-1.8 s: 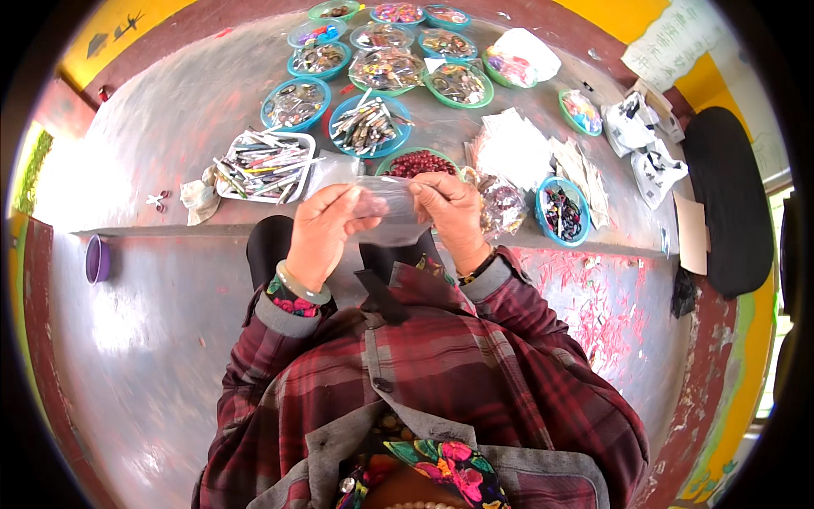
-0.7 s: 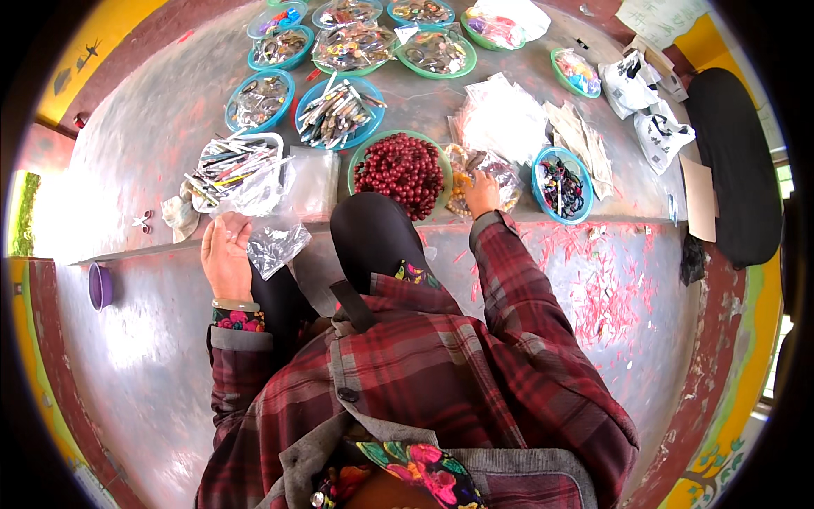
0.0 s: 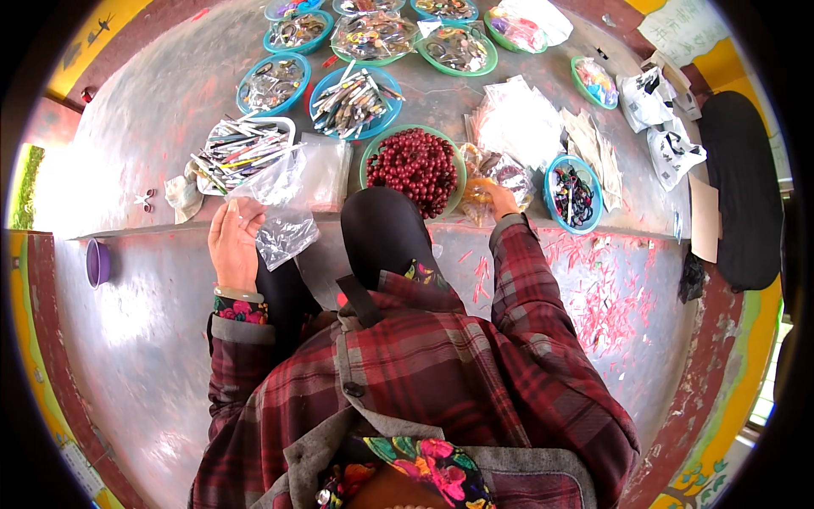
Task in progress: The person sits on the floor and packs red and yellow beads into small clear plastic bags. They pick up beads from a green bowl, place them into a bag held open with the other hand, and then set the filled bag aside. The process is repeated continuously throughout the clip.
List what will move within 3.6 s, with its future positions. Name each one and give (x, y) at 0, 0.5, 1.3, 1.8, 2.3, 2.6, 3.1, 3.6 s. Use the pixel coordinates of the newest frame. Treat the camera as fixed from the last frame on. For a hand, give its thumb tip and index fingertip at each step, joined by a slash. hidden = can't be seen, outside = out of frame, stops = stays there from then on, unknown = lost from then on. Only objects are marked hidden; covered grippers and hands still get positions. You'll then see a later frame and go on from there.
small clear plastic bag: (480, 199) (490, 165) (411, 162) (417, 171) (421, 173) (429, 168) (421, 160) (403, 154)
yellow bead bracelet: (477, 191) (495, 157) (406, 155) (415, 171) (420, 173) (425, 165) (421, 166) (405, 169)
right hand: (483, 186)/(479, 183) (504, 162)/(500, 155) (395, 169)/(410, 161) (415, 150)/(421, 155) (402, 155)/(399, 155) (415, 140)/(414, 140) (415, 128)/(409, 126) (397, 132)/(398, 128)

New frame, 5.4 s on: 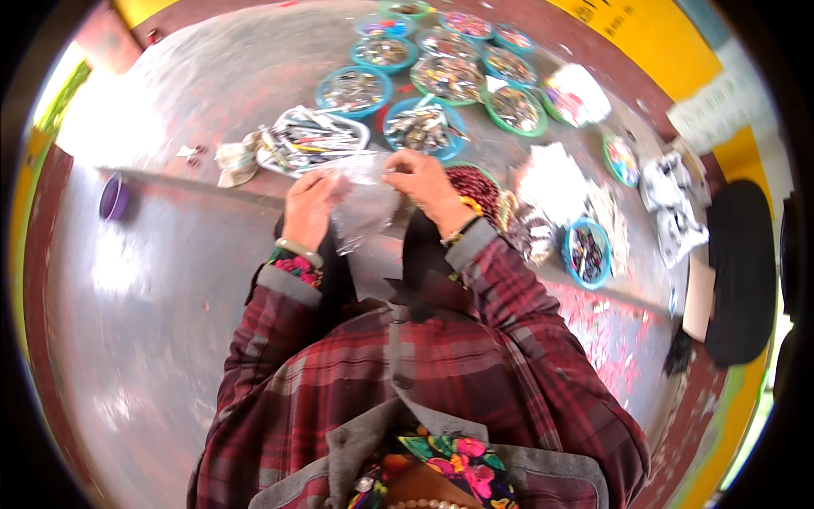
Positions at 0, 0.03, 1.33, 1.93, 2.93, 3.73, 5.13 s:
bunch of clear plastic bags: (360, 200) (364, 198) (332, 186) (338, 189) (339, 192) (340, 192) (349, 187)
cream bead bracelet: (505, 209) (505, 209) (513, 194) (475, 191) stops
small clear plastic bag: hidden hidden (542, 239) (536, 251) (533, 249) (528, 250) (492, 189)
dark red bead bracelet: hidden hidden hidden hidden (526, 258) (522, 261) (488, 199)
left hand: (338, 177)/(343, 175) (337, 177)/(342, 174) (280, 185)/(286, 178) (285, 182)/(294, 174) (285, 185)/(292, 178) (288, 186)/(296, 177) (301, 182)/(308, 176)
right hand: (388, 178)/(390, 174) (390, 180)/(391, 175) (509, 191)/(511, 192) (531, 259)/(531, 257) (540, 255)/(536, 251) (537, 251)/(533, 247) (501, 176)/(502, 181)

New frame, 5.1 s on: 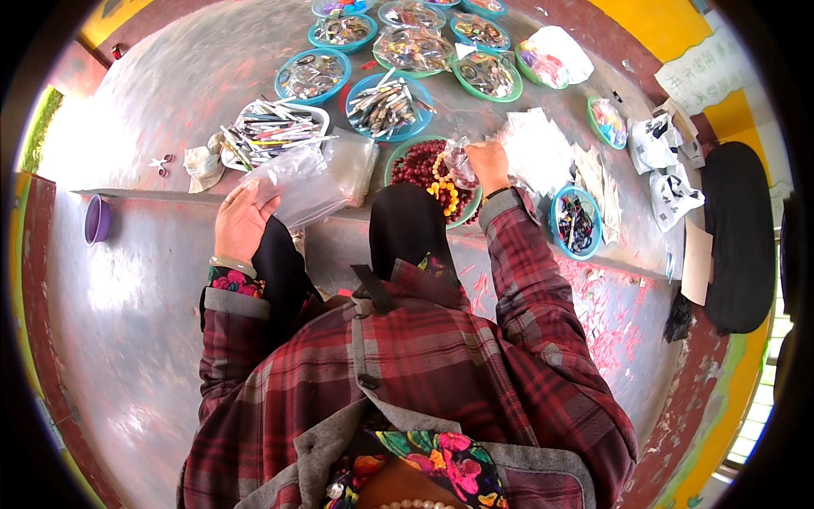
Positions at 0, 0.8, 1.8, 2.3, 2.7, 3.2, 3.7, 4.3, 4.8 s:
bunch of clear plastic bags: (298, 185) (302, 184) (307, 179) (328, 177) (322, 187) (330, 180) (338, 193) (345, 202) (343, 173)
small clear plastic bag: (460, 163) (459, 164) (421, 151) (320, 178) (304, 186) (310, 183) hidden hidden hidden
dark red bead bracelet: (460, 172) (458, 170) (471, 196) stops
left hand: (248, 189)/(254, 181) (256, 185)/(264, 178) (261, 180)/(267, 173) (291, 157)/(305, 153) (306, 164)/(314, 160) (299, 160)/(308, 159) (325, 197)/(328, 189) (325, 209)/(320, 216) (335, 195)/(335, 199)
right hand: (471, 146)/(474, 152) (459, 137)/(461, 136) (426, 120)/(424, 121) (331, 156)/(324, 156) (325, 153)/(323, 144) (362, 139)/(360, 127) (350, 194)/(344, 191) (365, 171)/(364, 171) (385, 161)/(385, 156)

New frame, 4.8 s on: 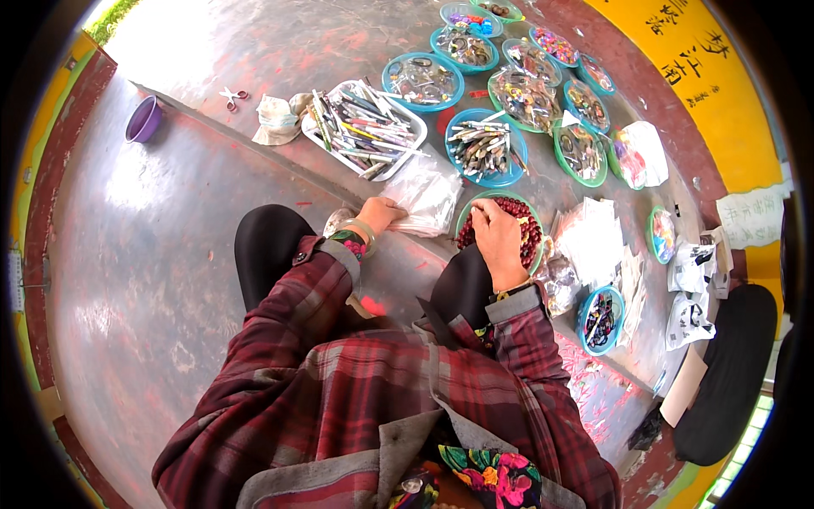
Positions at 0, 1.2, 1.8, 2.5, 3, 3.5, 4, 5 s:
dark red bead bracelet: (535, 273) (535, 273) (535, 273) (535, 273) (535, 273) (535, 273) (530, 283) (551, 264)
left hand: (405, 212)/(402, 215) (407, 186)/(403, 181) (438, 218)/(435, 194) (432, 209)/(431, 182) (432, 205)/(426, 195) (415, 156)/(406, 154) (397, 171)/(385, 176) (412, 183)/(391, 187)
right hand: (477, 211)/(478, 204) (467, 218)/(466, 219) (468, 221)/(468, 224) (469, 226)/(468, 230) (508, 229)/(506, 223) (528, 305)/(524, 302) (513, 275)/(518, 279) (549, 259)/(548, 262)

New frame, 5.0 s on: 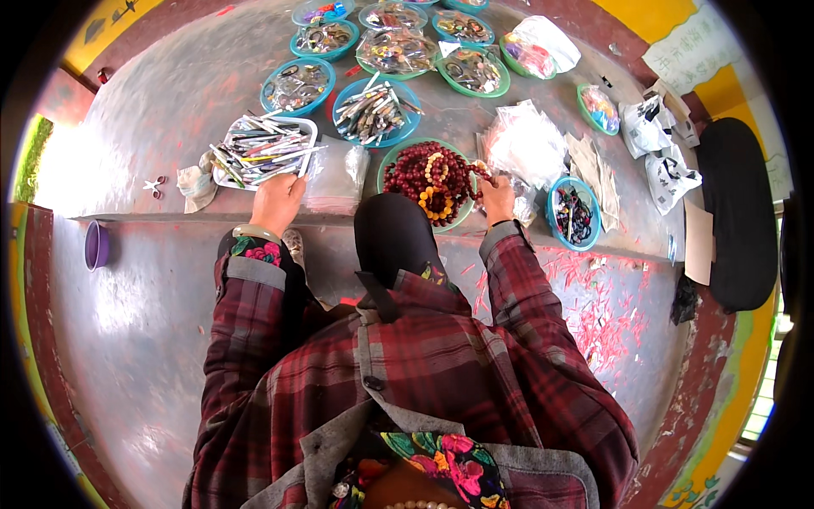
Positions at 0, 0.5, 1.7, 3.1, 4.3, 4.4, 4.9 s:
left hand: (305, 178)/(292, 191) (306, 181)/(293, 192) (310, 187)/(299, 196) (318, 194)/(305, 203) (320, 201)/(309, 206) stops
right hand: (483, 181)/(485, 183) (480, 189)/(482, 188) (426, 190)/(432, 164) (410, 199)/(423, 168) (483, 193)/(487, 188) (482, 194)/(485, 190) (493, 202)/(492, 202)

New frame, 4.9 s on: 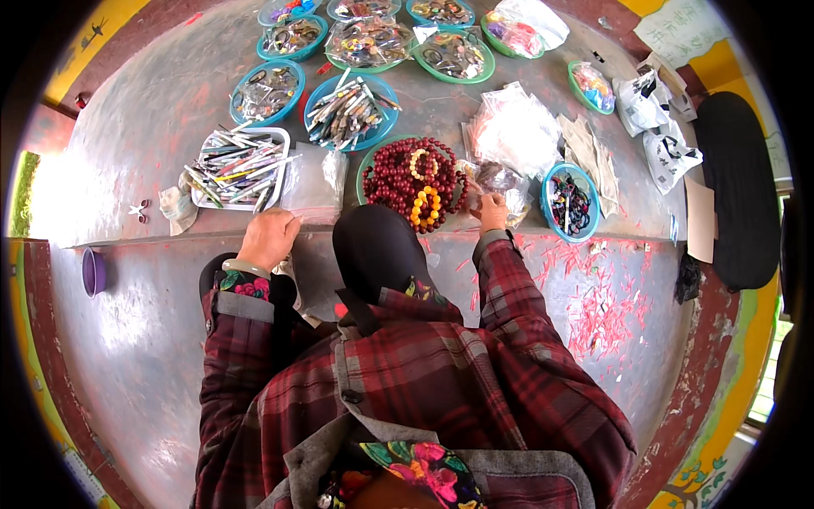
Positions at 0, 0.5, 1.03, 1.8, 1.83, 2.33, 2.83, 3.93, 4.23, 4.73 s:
small clear plastic bag: (488, 190) (486, 185) (475, 174) (430, 185) (433, 185) (421, 177) (422, 163) (311, 195) (299, 194) (301, 197)
orange-brown bead bracelet: (483, 199) (489, 194) (484, 183) (441, 189) (443, 189) (434, 180) (434, 170) (434, 185) stops
left hand: (300, 219)/(290, 224) (298, 221)/(289, 225) (300, 220)/(290, 226) (303, 217)/(296, 221) (304, 217)/(297, 221) (303, 218)/(295, 221) (306, 216)/(298, 220) (296, 203)/(296, 201) (285, 205)/(288, 199) (287, 202)/(289, 205)
right hand: (484, 195)/(483, 195) (512, 192)/(506, 189) (511, 176)/(507, 172) (449, 182)/(449, 183) (451, 184)/(450, 184) (437, 161)/(440, 161) (428, 137)/(441, 145) (467, 159)/(468, 157) (476, 180)/(471, 169) (474, 163)/(477, 159)

